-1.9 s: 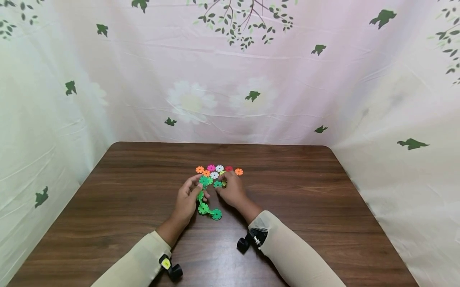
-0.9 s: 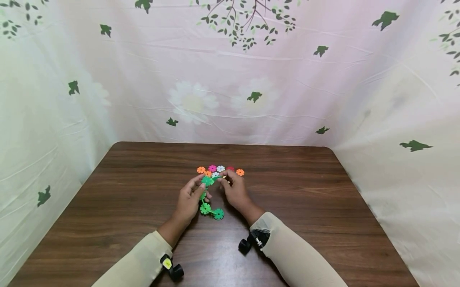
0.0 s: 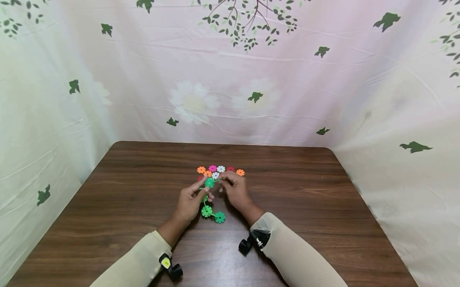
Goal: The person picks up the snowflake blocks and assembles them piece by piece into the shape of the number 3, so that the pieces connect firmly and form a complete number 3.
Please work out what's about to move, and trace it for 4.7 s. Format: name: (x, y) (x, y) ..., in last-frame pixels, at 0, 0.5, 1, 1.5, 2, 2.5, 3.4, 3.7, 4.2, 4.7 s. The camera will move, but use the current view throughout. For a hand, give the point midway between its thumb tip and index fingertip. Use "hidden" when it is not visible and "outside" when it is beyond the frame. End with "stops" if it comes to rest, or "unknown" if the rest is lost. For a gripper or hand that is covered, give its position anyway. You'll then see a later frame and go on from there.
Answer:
green snowflake block chain: (206, 205) (206, 206) (207, 205) (206, 205) (202, 204) (195, 201) (194, 201) (194, 202) (195, 203) (197, 205)
dark green snowflake block: (217, 180) (218, 181) (218, 181) (215, 178) hidden hidden (196, 175) (196, 176) hidden hidden
dark green snowflake block: hidden hidden hidden hidden (204, 186) (204, 186) (205, 188) (206, 189) (210, 189) (211, 179)
left hand: (210, 183) (211, 184) (212, 184) (209, 184) (203, 182) (196, 178) (194, 176) (196, 176) (198, 178) (202, 182)
right hand: (220, 182) (221, 182) (220, 182) (219, 181) (215, 186) (208, 187) (206, 190) (206, 190) (209, 191) (212, 179)

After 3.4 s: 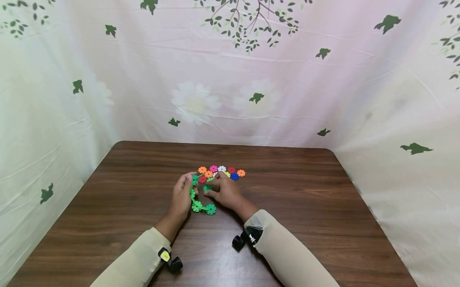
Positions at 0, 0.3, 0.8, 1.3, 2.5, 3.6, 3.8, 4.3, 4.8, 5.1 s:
dark green snowflake block: (206, 188) (208, 189) (211, 189) (213, 179) (212, 179) (206, 180) (205, 179) stops
left hand: (195, 175) (198, 176) (199, 178) (203, 182) (206, 184) (205, 181) (203, 180) stops
right hand: (207, 190) (207, 190) (210, 191) (213, 179) stops

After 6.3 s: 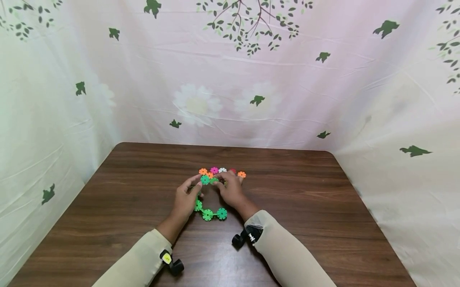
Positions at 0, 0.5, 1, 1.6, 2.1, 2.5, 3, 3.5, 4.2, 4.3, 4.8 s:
right hand: (216, 181) (216, 180) (216, 182) (216, 182) (225, 182) (228, 184) (229, 185) (227, 178) (225, 177) stops

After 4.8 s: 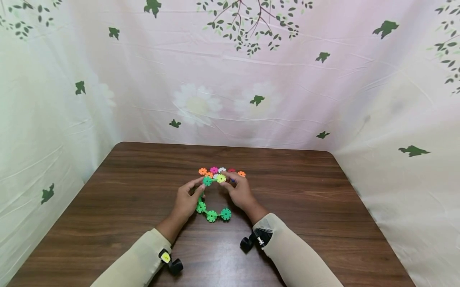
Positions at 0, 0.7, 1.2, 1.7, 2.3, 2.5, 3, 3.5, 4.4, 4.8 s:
light green snowflake block: (214, 180) (215, 182) (216, 181) (216, 182) (216, 181) (216, 181) (212, 183) (207, 181) (205, 180) (209, 179)
yellow snowflake block: (221, 179) (222, 180) (223, 179) (223, 180) (222, 179) (223, 179) (218, 181) (212, 177) (204, 171) (207, 172)

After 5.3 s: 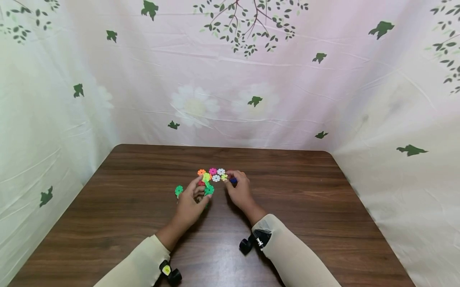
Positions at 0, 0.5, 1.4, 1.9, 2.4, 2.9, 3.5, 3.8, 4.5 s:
yellow snowflake block: (224, 177) (224, 177) (224, 177) (225, 178) (226, 179) (225, 181) (222, 185) (220, 188) (217, 193)
left hand: (209, 186) (210, 189) (212, 190) (212, 190) (212, 191) stops
right hand: (228, 178) (228, 179) (225, 178) (226, 179) (227, 180) (227, 180) (226, 186) (225, 189) (222, 197)

